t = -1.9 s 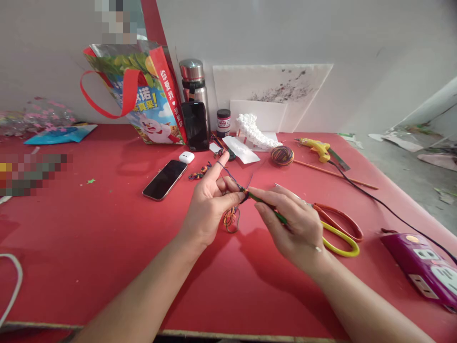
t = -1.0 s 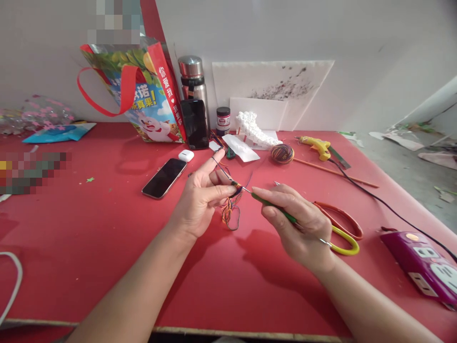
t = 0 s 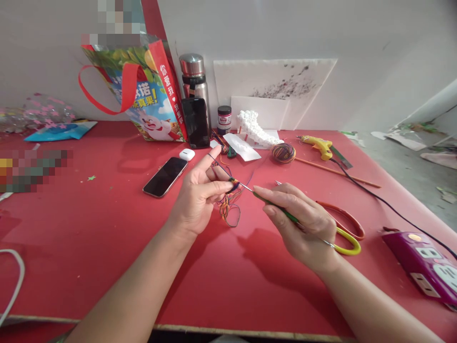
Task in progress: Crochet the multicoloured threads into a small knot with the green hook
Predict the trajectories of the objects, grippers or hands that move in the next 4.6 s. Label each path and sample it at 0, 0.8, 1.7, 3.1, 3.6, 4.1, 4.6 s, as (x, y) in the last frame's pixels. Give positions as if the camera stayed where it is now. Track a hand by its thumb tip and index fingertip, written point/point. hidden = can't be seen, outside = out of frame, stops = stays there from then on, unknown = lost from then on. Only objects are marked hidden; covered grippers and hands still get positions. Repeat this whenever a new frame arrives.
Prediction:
green-handled crochet hook: (279, 208) (280, 209) (275, 216) (279, 218) (268, 221) (275, 222) (262, 218)
multicoloured thread crochet piece: (233, 186) (233, 184) (232, 186) (241, 188) (243, 190) (237, 189) (244, 189)
left hand: (238, 184)/(222, 146) (237, 182)/(219, 146) (235, 184)/(219, 150) (247, 186)/(225, 148) (258, 192)/(222, 147) (243, 189)/(225, 154) (256, 188)/(226, 148)
right hand: (262, 209)/(251, 190) (264, 207)/(249, 191) (264, 211)/(247, 193) (267, 209)/(248, 194) (259, 206)/(242, 190) (264, 214)/(247, 201) (254, 208)/(244, 188)

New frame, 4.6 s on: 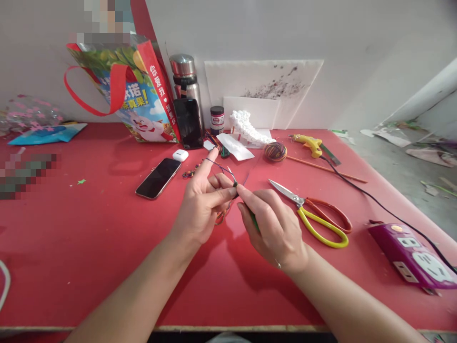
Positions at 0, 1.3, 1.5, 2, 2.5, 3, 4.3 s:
green-handled crochet hook: (252, 216) (263, 200) (263, 207) (274, 198) (274, 200) (273, 204) (273, 209)
left hand: (246, 187)/(218, 149) (252, 185)/(207, 137) (253, 190)/(213, 143) (239, 185)/(202, 145) (236, 184)/(202, 142) (233, 182)/(201, 144) (228, 179)/(210, 144)
right hand: (245, 207)/(234, 187) (253, 199)/(243, 187) (254, 209)/(243, 189) (267, 197)/(256, 183) (260, 202)/(251, 186) (259, 204)/(246, 190) (259, 203)/(240, 196)

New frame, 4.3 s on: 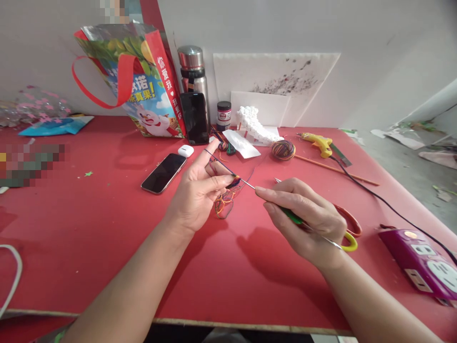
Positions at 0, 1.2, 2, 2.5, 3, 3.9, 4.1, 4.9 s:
green-handled crochet hook: (283, 209) (285, 193) (284, 206) (283, 206) (280, 207) (288, 194) (282, 204) (281, 210)
left hand: (236, 176)/(217, 139) (237, 173)/(205, 125) (243, 173)/(219, 139) (238, 173)/(220, 143) (237, 174)/(217, 141) (240, 175)/(210, 131) (237, 173)/(217, 144) (242, 173)/(225, 147)
right hand: (268, 202)/(250, 194) (270, 191)/(262, 178) (271, 201)/(254, 188) (271, 202)/(254, 188) (269, 201)/(250, 191) (275, 192)/(263, 182) (270, 201)/(252, 194) (269, 203)/(251, 193)

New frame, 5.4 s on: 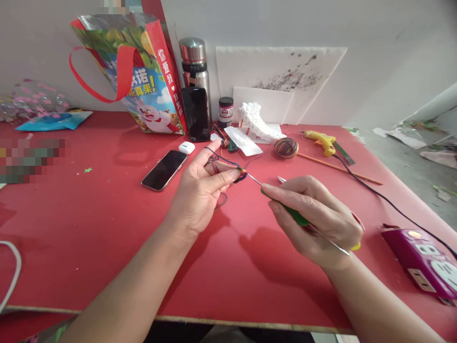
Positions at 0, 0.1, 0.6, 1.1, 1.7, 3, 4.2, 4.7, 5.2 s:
green-handled crochet hook: (287, 208) (288, 206) (287, 205) (299, 194) (307, 194) (284, 166) (281, 165) (281, 165) (277, 162)
multicoloured thread crochet piece: (241, 175) (243, 175) (254, 183) (261, 176) (261, 178) (259, 152) (254, 163) (257, 159) (254, 156)
left hand: (243, 170)/(223, 141) (246, 171)/(223, 139) (260, 177)/(220, 136) (266, 176)/(250, 150) (258, 182)/(259, 187) (269, 142)/(253, 135) (262, 155)/(241, 140) (263, 147)/(247, 136) (259, 148)/(244, 135)
right hand: (273, 203)/(258, 193) (274, 202)/(261, 192) (268, 203)/(260, 183) (280, 196)/(277, 172) (287, 194)/(275, 172) (280, 163)/(267, 155) (277, 166)/(269, 153) (280, 164)/(270, 154) (279, 155)/(267, 156)

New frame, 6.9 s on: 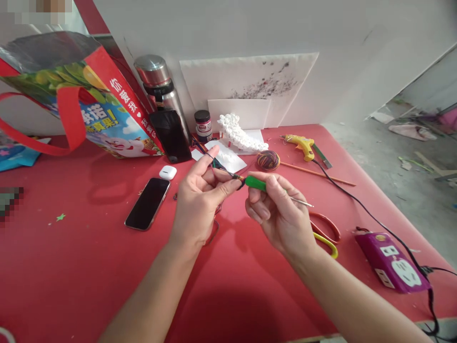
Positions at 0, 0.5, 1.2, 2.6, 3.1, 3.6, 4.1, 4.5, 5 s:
green-handled crochet hook: (265, 187) (241, 183) (242, 186) (244, 187) (243, 188) (242, 189) stops
multicoloured thread crochet piece: (239, 181) (222, 175) (221, 178) (211, 173) (210, 173) (207, 172) (204, 173) (200, 173) (198, 174)
left hand: (246, 177)/(221, 144) (229, 170)/(205, 142) (225, 174)/(211, 147) (215, 172)/(198, 143) (213, 171)/(198, 145) (210, 171)/(196, 144) (208, 173)/(195, 143) (203, 173)/(193, 146) (202, 174)/(193, 144)
right hand: (266, 177)/(254, 178) (238, 174)/(230, 171) (241, 187)/(231, 171) (241, 190)/(231, 172) (241, 190)/(229, 173) (239, 192)/(229, 174) (238, 193)/(226, 175) stops

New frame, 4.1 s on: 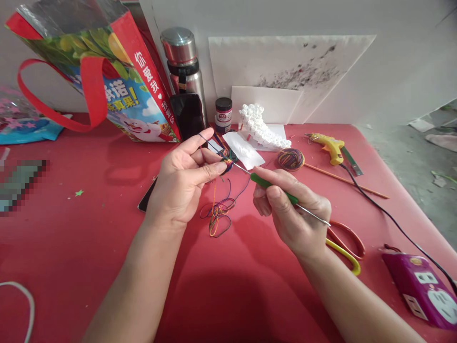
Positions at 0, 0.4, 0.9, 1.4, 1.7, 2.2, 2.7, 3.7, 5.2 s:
green-handled crochet hook: (274, 189) (274, 190) (276, 190) (274, 192) (275, 193) (284, 182) (285, 179) (278, 197) (306, 198)
multicoloured thread crochet piece: (226, 164) (223, 164) (220, 165) (217, 167) (216, 171) (231, 166) (239, 165) (251, 178) (229, 195)
left hand: (234, 164)/(218, 129) (228, 164)/(218, 132) (227, 165)/(216, 131) (223, 165)/(220, 132) (224, 168)/(227, 135) (239, 163)/(232, 133) (245, 161)/(237, 134) (267, 175)/(241, 136) (229, 196)/(258, 159)
right hand: (268, 191)/(258, 168) (268, 193)/(260, 171) (267, 193)/(257, 170) (265, 193)/(253, 175) (265, 191)/(254, 177) (284, 177)/(270, 168) (288, 169)/(271, 163) (270, 198)/(264, 173) (306, 193)/(282, 185)

